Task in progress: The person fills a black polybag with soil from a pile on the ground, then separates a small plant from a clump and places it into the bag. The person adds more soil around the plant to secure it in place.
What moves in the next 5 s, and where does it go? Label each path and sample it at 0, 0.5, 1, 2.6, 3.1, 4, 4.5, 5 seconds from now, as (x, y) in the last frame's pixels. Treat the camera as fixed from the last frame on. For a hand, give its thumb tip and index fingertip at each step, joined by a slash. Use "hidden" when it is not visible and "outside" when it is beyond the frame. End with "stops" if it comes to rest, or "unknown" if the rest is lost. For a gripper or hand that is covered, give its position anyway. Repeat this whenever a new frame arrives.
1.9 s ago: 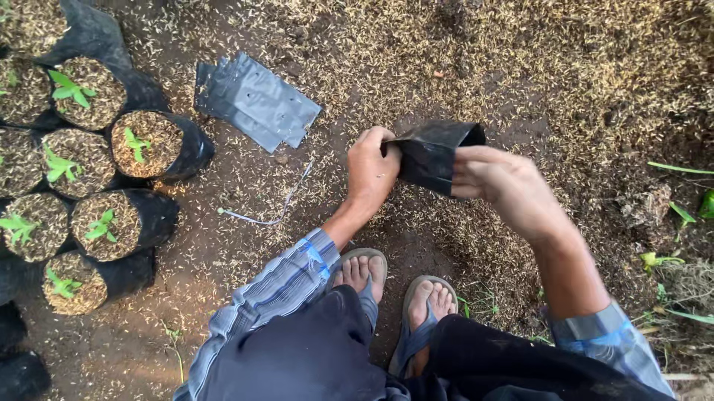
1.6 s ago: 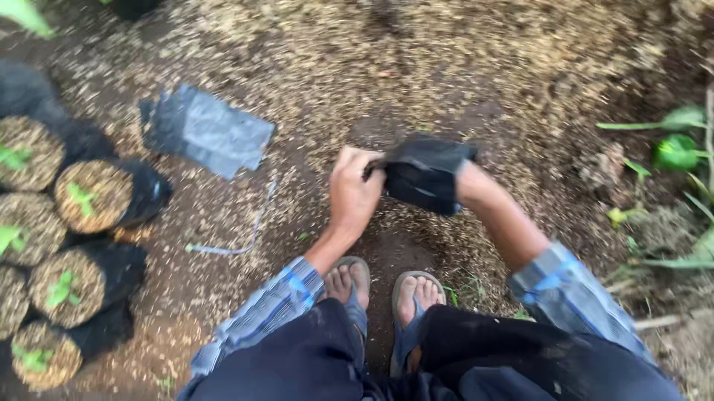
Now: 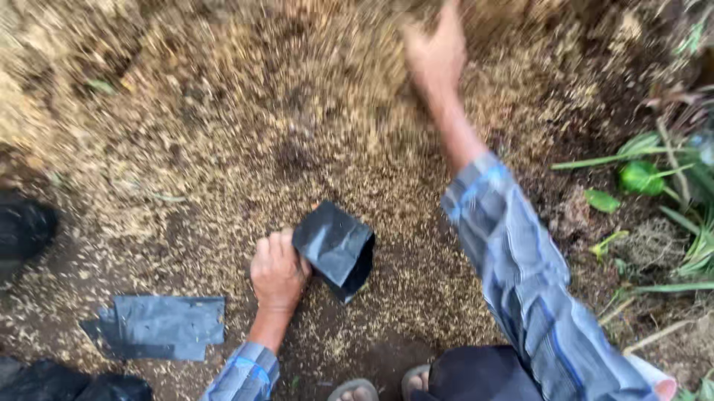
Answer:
right hand: (404, 19)/(424, 19) outside outside/(436, 7) (329, 110)/(329, 20) (467, 49)/(470, 30) (342, 29)/(368, 12) (396, 85)/(399, 45) (469, 118)/(520, 67)

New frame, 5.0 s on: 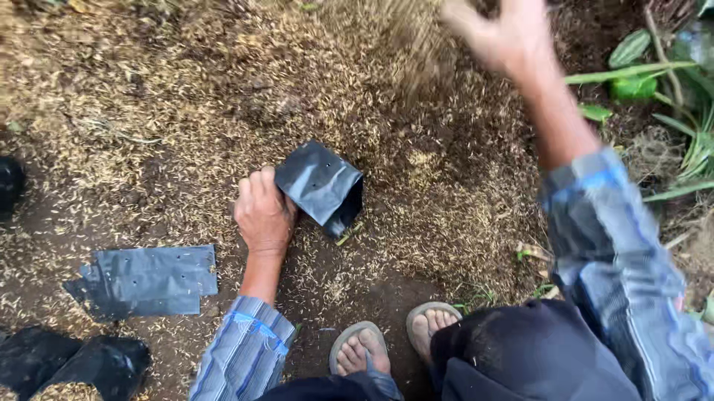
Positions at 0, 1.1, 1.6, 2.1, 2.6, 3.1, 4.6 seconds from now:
black polybag: (320, 187) (309, 191) (299, 195) (298, 200) (296, 190) (298, 200) (287, 184)
left hand: (286, 181)/(272, 169) (279, 176)/(268, 161) (284, 179)/(267, 163) (277, 182)/(262, 168) (278, 172)/(266, 162) (271, 172)/(269, 167) (243, 160)/(247, 153)
right hand: (448, 32)/outside (398, 66)/(419, 14) outside (360, 22)/outside outside (245, 173)/(250, 151) unknown

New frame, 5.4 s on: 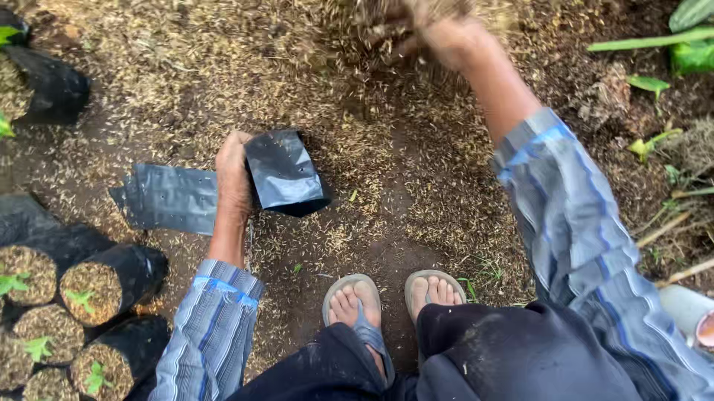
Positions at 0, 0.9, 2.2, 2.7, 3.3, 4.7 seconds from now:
black polybag: (284, 172) (220, 153) (319, 204) (323, 191) (316, 209) (337, 149)
left hand: (242, 143)/(253, 148) (262, 179)/(272, 191) (293, 209)/(291, 188) (279, 197)/(260, 166) (283, 214)/(292, 188) (317, 179)/(310, 128)

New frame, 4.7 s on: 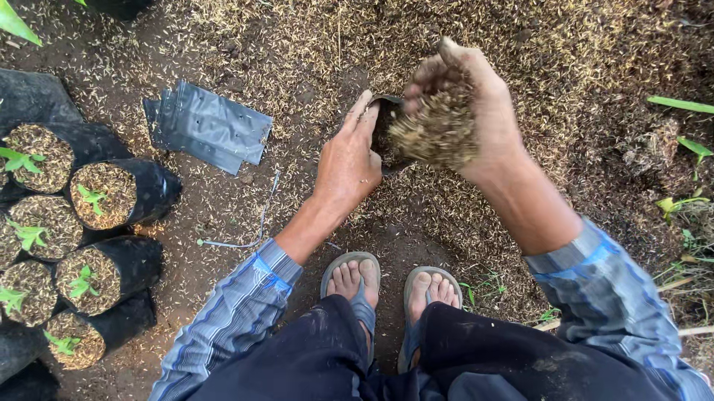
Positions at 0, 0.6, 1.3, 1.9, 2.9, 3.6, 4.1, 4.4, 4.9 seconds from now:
black polybag: (389, 134) (394, 132) (401, 141) (403, 129) (385, 124) (384, 129) (388, 135) (380, 140) (369, 132)
left hand: (361, 157)/(369, 105) (370, 161)/(387, 112) (369, 154)/(386, 100) (364, 145)/(384, 93) (348, 169)/(368, 153) (354, 179)/(373, 163) (367, 190)/(381, 176) (358, 185)/(374, 168) (355, 187)/(368, 171)
right hand: (448, 51)/(421, 74) (385, 139)/(383, 129) (442, 176)/(471, 143) (404, 95)/(397, 106) (418, 107)/(423, 103) (399, 104)/(410, 93) (423, 175)/(411, 172) (397, 119)/(405, 97) (411, 166)/(390, 158)

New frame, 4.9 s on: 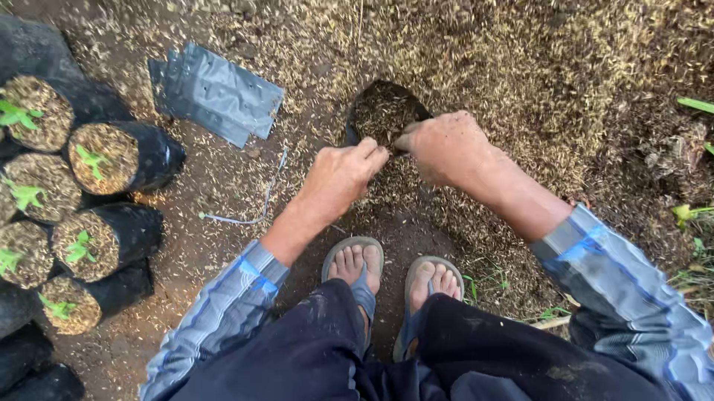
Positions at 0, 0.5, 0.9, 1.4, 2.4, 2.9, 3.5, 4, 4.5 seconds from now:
black polybag: (386, 116) (381, 95) (387, 99) (388, 100) (393, 94) (398, 98) (394, 100) (391, 93) (390, 90)
left hand: (366, 173)/(381, 157) (354, 164)/(370, 145) (369, 163)/(382, 147) (370, 161)/(387, 144) (375, 153)/(385, 134) (373, 102)/(349, 97) (361, 77)/(355, 91) (369, 88)/(356, 100) (359, 101)/(345, 102)
right hand: (426, 155)/(405, 145) (416, 101)/(425, 100) (405, 94)/(413, 65) unknown

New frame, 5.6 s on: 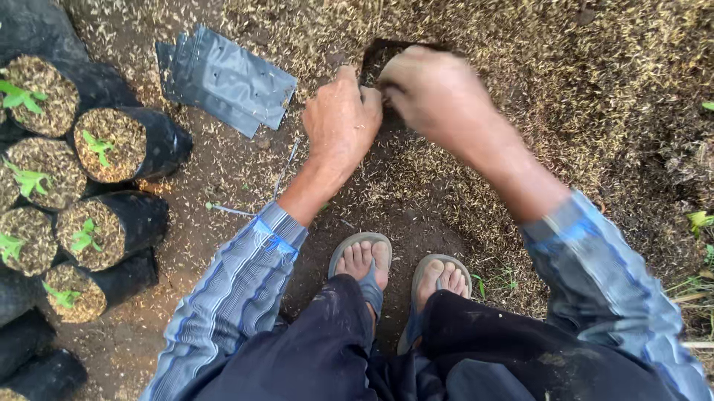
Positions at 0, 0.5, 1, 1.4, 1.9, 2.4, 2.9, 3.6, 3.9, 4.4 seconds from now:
black polybag: (393, 80) (407, 79) (395, 70) (398, 88) stops
left hand: (368, 87)/(354, 89) (371, 83)/(359, 90) (374, 84)/(361, 89) (339, 78)/(321, 104) (438, 225)/(414, 191) unknown
right hand: (394, 85)/(391, 79) (450, 49)/(461, 65) (414, 61)/(409, 54) (533, 161)/(540, 150) (448, 383)/(455, 377) (468, 395)/(474, 389) outside outside outside outside

